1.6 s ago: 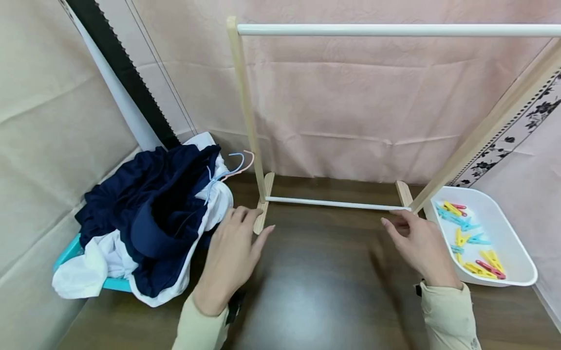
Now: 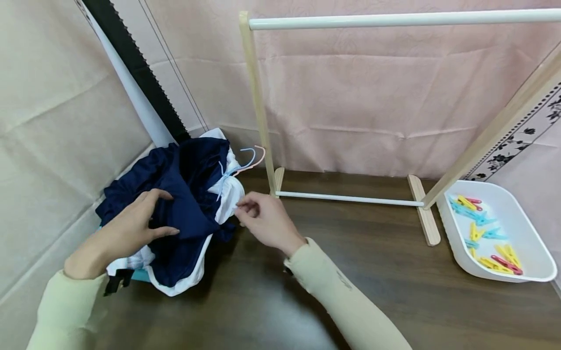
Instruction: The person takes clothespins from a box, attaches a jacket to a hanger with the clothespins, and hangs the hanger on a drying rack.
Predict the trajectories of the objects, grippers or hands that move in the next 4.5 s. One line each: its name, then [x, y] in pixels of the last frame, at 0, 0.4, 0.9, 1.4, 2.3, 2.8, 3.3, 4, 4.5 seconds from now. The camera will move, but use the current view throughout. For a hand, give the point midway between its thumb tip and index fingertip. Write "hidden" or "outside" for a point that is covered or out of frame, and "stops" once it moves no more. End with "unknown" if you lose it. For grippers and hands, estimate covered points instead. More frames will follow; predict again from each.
navy hooded jacket: [173, 207] [175, 207] [176, 207] [177, 203] [158, 180] [173, 182] [208, 170] [261, 181] [276, 212]
light blue wire hanger: [230, 174] [228, 176] [224, 173] [212, 165] [174, 133] [196, 122] [248, 103] [316, 108] [352, 162]
left hand: [173, 213] [144, 199] [148, 203] unknown
right hand: [233, 210] [213, 198] [209, 198] [204, 195] [186, 175] [216, 173] [263, 163] [316, 161] [355, 192]

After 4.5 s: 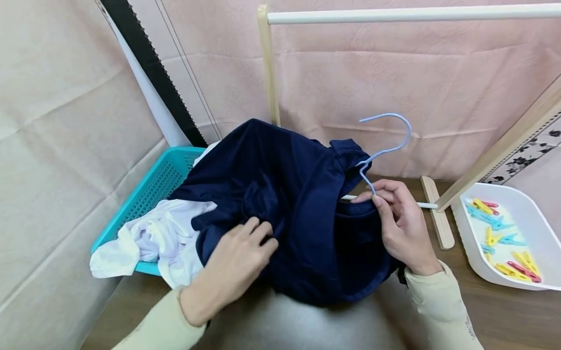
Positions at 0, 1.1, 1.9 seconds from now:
left hand: [266, 244] [194, 187] unknown
right hand: [370, 193] [382, 191] unknown

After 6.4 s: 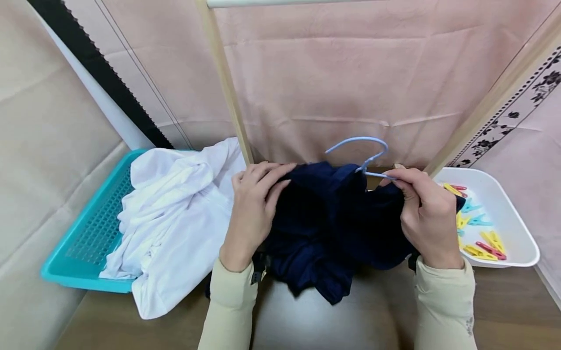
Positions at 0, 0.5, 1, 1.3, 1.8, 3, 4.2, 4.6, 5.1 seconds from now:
navy hooded jacket: [329, 222] [333, 216] [330, 217] [330, 221] [325, 220] [322, 210] [323, 213] stops
light blue wire hanger: [365, 165] [338, 147] [334, 148] [350, 158] [374, 153] [333, 129] [335, 134] [335, 136] [338, 140]
light blue clothespin: hidden hidden hidden [458, 231] [458, 231] [458, 231] [481, 191] [478, 176] [468, 167]
left hand: [292, 174] [268, 171] [260, 176] [269, 181] [258, 177] [243, 166] stops
right hand: [391, 174] [413, 171] [420, 175] [383, 171] [404, 170] unknown

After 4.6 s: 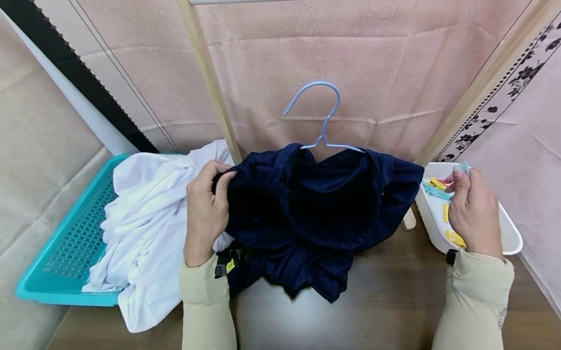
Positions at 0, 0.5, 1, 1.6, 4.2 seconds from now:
light blue wire hanger: [323, 135] [326, 139] [330, 143] [330, 144] [328, 136]
light blue clothespin: [463, 170] [454, 161] [429, 170] [416, 170] [409, 159]
right hand: [452, 174] [445, 156] [431, 159] [417, 161] [449, 217]

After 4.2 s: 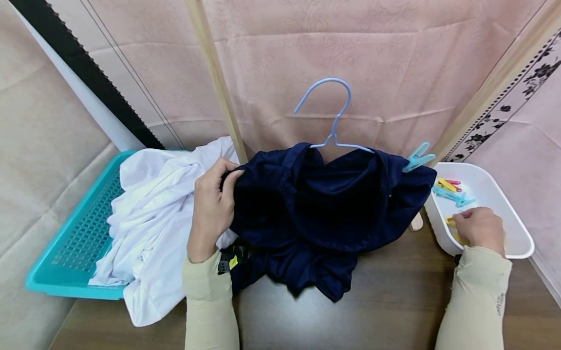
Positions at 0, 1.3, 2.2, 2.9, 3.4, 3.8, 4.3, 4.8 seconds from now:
navy hooded jacket: [321, 212] [315, 214] [341, 212] [323, 214] [316, 218] [309, 224] [325, 228] [364, 203]
light blue wire hanger: [334, 134] [356, 133] [374, 146] [358, 142] [351, 151] [336, 173] [338, 160] [405, 103]
light blue clothespin: [418, 158] [427, 155] [434, 168] [423, 162] [418, 179] [405, 211] [427, 218] [462, 195]
light blue clothespin: hidden [348, 172] [272, 175] [255, 166] [248, 167] [235, 165] [244, 155] [336, 85]
left hand: [240, 170] [251, 174] [259, 177] [247, 177] [238, 178] [230, 168] [235, 158] [303, 239]
right hand: [457, 219] [338, 169] [265, 170] [431, 144] [409, 190] [399, 227] [420, 235] [452, 221]

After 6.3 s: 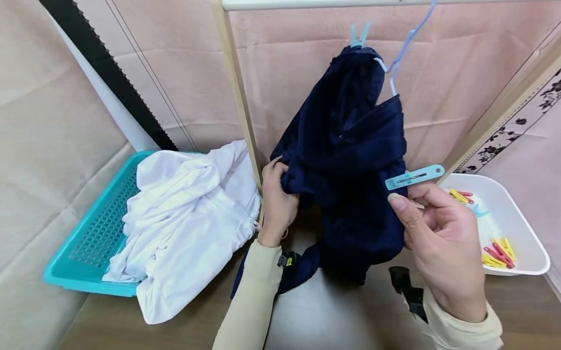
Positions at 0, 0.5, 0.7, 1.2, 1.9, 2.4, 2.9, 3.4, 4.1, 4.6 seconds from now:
navy hooded jacket: [349, 170] [334, 189] [327, 183] [314, 165] [295, 169] [293, 160] [294, 141] [295, 148] [299, 155] [303, 156]
light blue wire hanger: [394, 68] [380, 75] [378, 60] [319, 56] [313, 65] stops
light blue clothespin: [415, 177] [382, 180] [356, 171] [267, 127] [228, 118] stops
light blue clothespin: [359, 37] [358, 55] [378, 42] [344, 53] [351, 80] stops
left hand: [297, 179] [292, 218] [290, 227] [257, 195] [214, 157] [205, 155] [191, 154] [208, 155] [212, 169] [227, 220]
right hand: [394, 202] [362, 200] [336, 190] [258, 149] [304, 246] [294, 219] [328, 170] [311, 195] [306, 217] [262, 240]

